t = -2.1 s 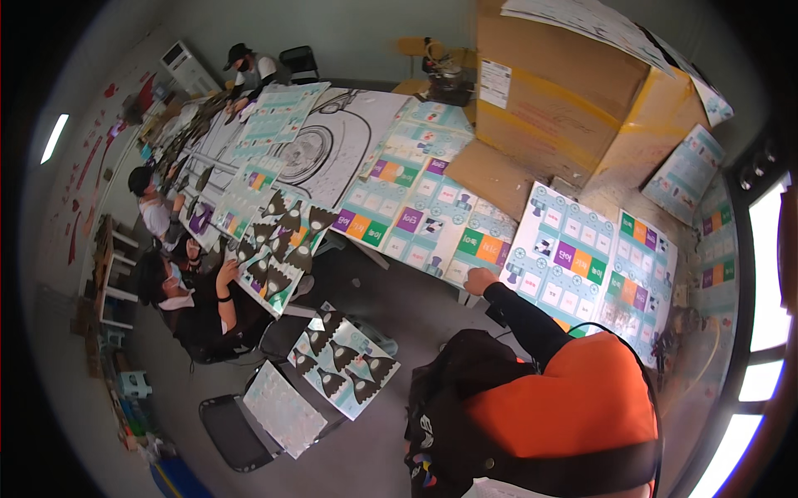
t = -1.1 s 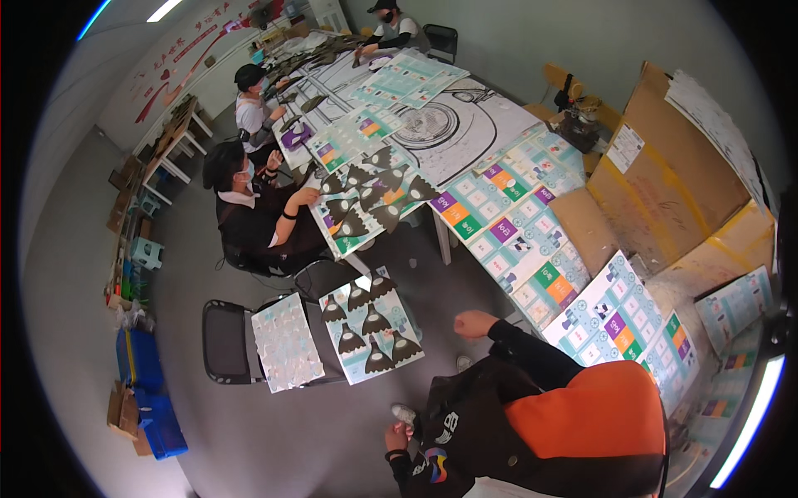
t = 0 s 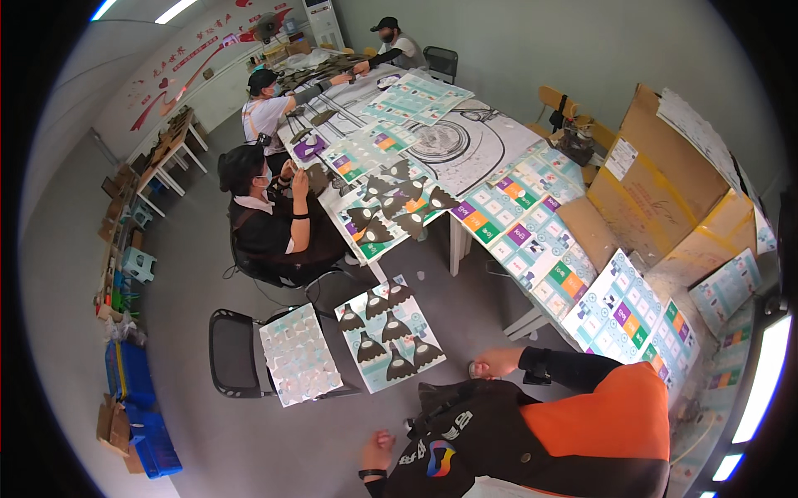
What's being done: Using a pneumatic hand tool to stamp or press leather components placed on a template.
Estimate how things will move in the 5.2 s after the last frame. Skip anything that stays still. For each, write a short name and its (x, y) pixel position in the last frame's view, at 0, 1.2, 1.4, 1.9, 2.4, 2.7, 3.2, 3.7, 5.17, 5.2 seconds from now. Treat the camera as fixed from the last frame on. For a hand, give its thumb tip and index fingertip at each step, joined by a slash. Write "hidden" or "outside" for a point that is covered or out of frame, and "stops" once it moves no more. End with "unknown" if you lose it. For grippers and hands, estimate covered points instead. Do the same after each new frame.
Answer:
black wrist camera with strap and cable: hidden (464, 370) (458, 379) (464, 413) (481, 464) (488, 488) (502, 489) outside outside outside
left hand: (393, 437)/(385, 431) (475, 366)/(456, 358) (467, 370)/(457, 368) (470, 406)/(452, 408) (474, 468)/(466, 474) outside (495, 490)/(494, 488) outside outside outside
right hand: (480, 376)/(479, 376) (394, 349)/(389, 351) (388, 358)/(385, 363) (393, 406)/(390, 406) (420, 463)/(409, 467) (460, 492)/outside outside outside outside outside

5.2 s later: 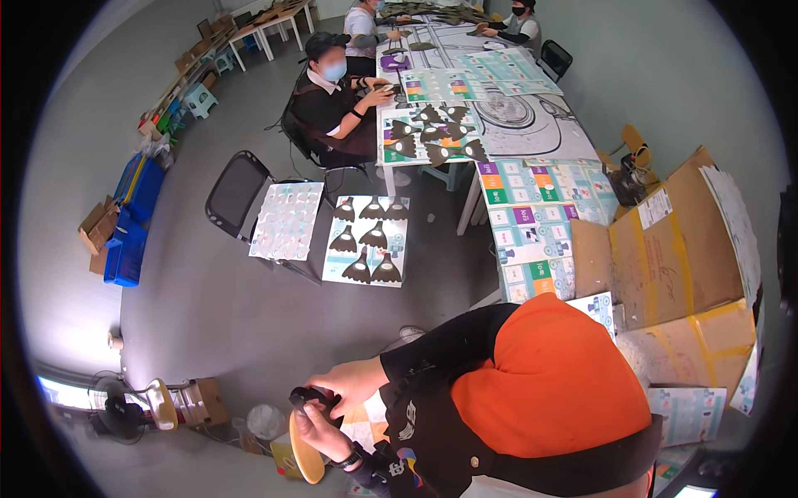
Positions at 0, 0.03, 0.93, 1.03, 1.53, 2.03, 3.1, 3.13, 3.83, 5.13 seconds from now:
black wrist camera with strap and cable: (317, 401) (317, 401) (313, 401) (313, 401) (316, 400) (316, 402) (318, 382) (320, 381) (356, 281) (394, 265)
left hand: (305, 404)/(320, 407) (305, 404)/(320, 407) (305, 402)/(318, 404) (305, 402)/(317, 404) (305, 400)/(316, 402) (304, 402)/(315, 404) (324, 389)/(329, 388) (329, 381)/(331, 381) (307, 273)/(311, 271) (252, 286)/(268, 288)
right hand: (338, 416)/(306, 391) (338, 416)/(306, 391) (336, 414)/(306, 391) (335, 414)/(304, 389) (339, 246)/(358, 209) (335, 253)/(351, 215) (356, 264)/(352, 230) (363, 275)/(352, 246) (357, 308)/(349, 297) (379, 274)/(392, 279)

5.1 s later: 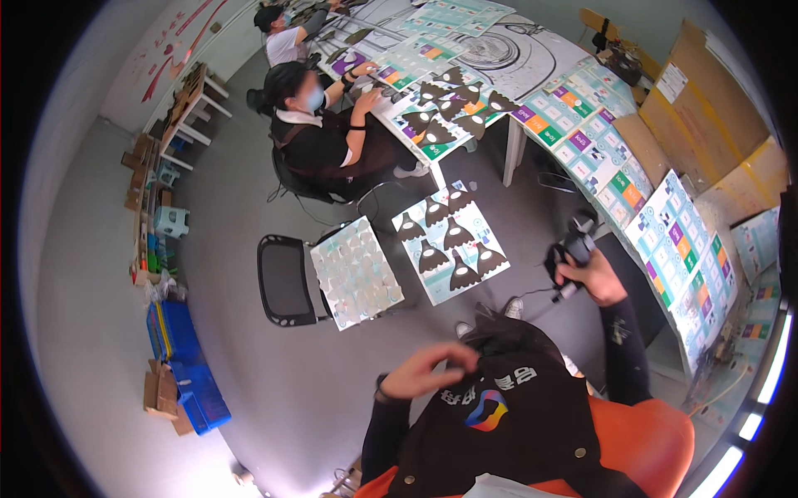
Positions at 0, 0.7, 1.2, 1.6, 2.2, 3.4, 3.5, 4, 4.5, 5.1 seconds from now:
black wrist camera with strap and cable: (570, 254) (605, 299) (601, 292) (595, 284) (527, 277) (378, 356) (382, 351) (463, 294) (560, 293) (543, 330)
left hand: (459, 373)/(475, 362) (469, 350)/(469, 341) (440, 300)/(429, 290) (462, 317)/(458, 329) (347, 360)/(316, 353) (326, 446)/(306, 440) (330, 444)/(311, 437) (450, 395)/(448, 388) (508, 363)/(503, 351) (514, 355)/(514, 342)
right hand: (561, 271)/(575, 267) (605, 321)/(611, 314) (602, 312)/(606, 306) (597, 301)/(601, 296) (533, 302)/(533, 295) (393, 379)/(391, 374) (397, 376)/(395, 371) (472, 320)/(468, 313) (569, 318)/(571, 306) (541, 357)/(552, 339)

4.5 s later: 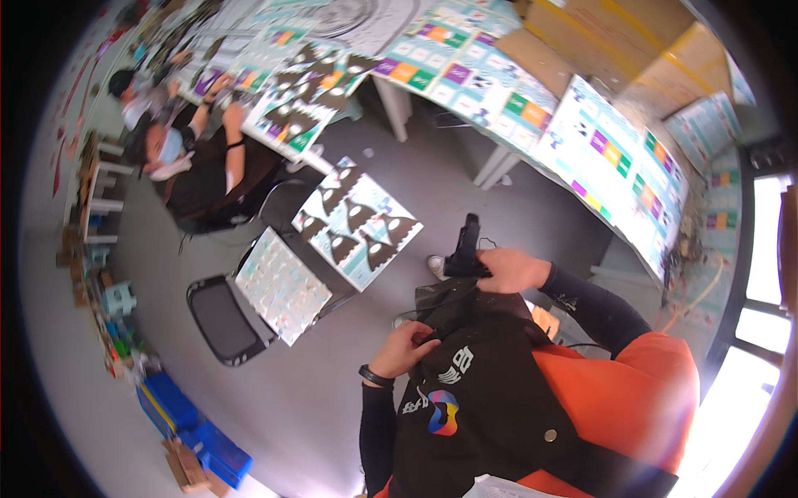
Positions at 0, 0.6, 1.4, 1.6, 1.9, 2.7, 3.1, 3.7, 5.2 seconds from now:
black wrist camera with strap and cable: (465, 256) (460, 302) (577, 320) (573, 338) (553, 302) (552, 232) (585, 227) (643, 219) (540, 150)
left hand: (436, 344)/(428, 332) (440, 333)/(436, 319) (360, 385)/(365, 393) (361, 376)/(365, 382) (360, 378)/(360, 383) (440, 355)/(430, 351) (449, 352)/(440, 349) (449, 301)/(439, 295) (614, 321)/(614, 337)
right hand: (483, 282)/(484, 265) (466, 332)/(476, 305) (588, 324)/(576, 318) (583, 339)/(578, 337) (549, 324)/(548, 322) (551, 250)/(561, 248) (588, 243)/(595, 239) (644, 245)/(651, 239) (565, 158)/(560, 155)

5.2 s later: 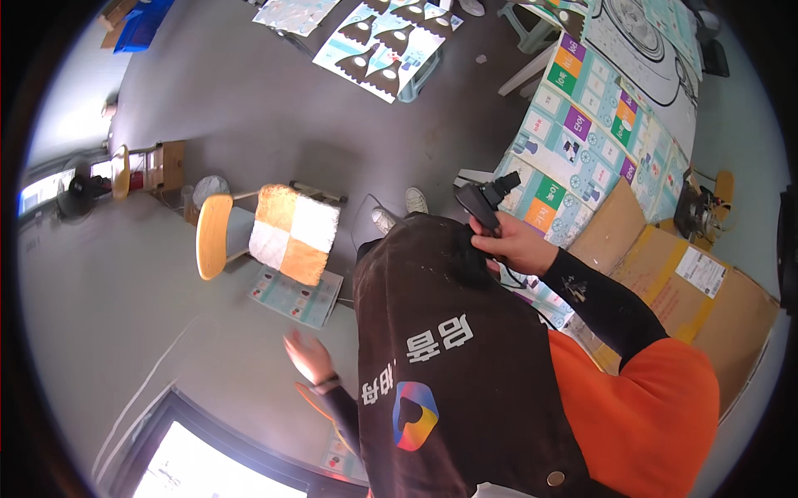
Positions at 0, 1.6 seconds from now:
left hand: (306, 342)/(291, 345) (231, 358)/(238, 355)
right hand: (474, 243)/(478, 237) (530, 297)/(548, 286)

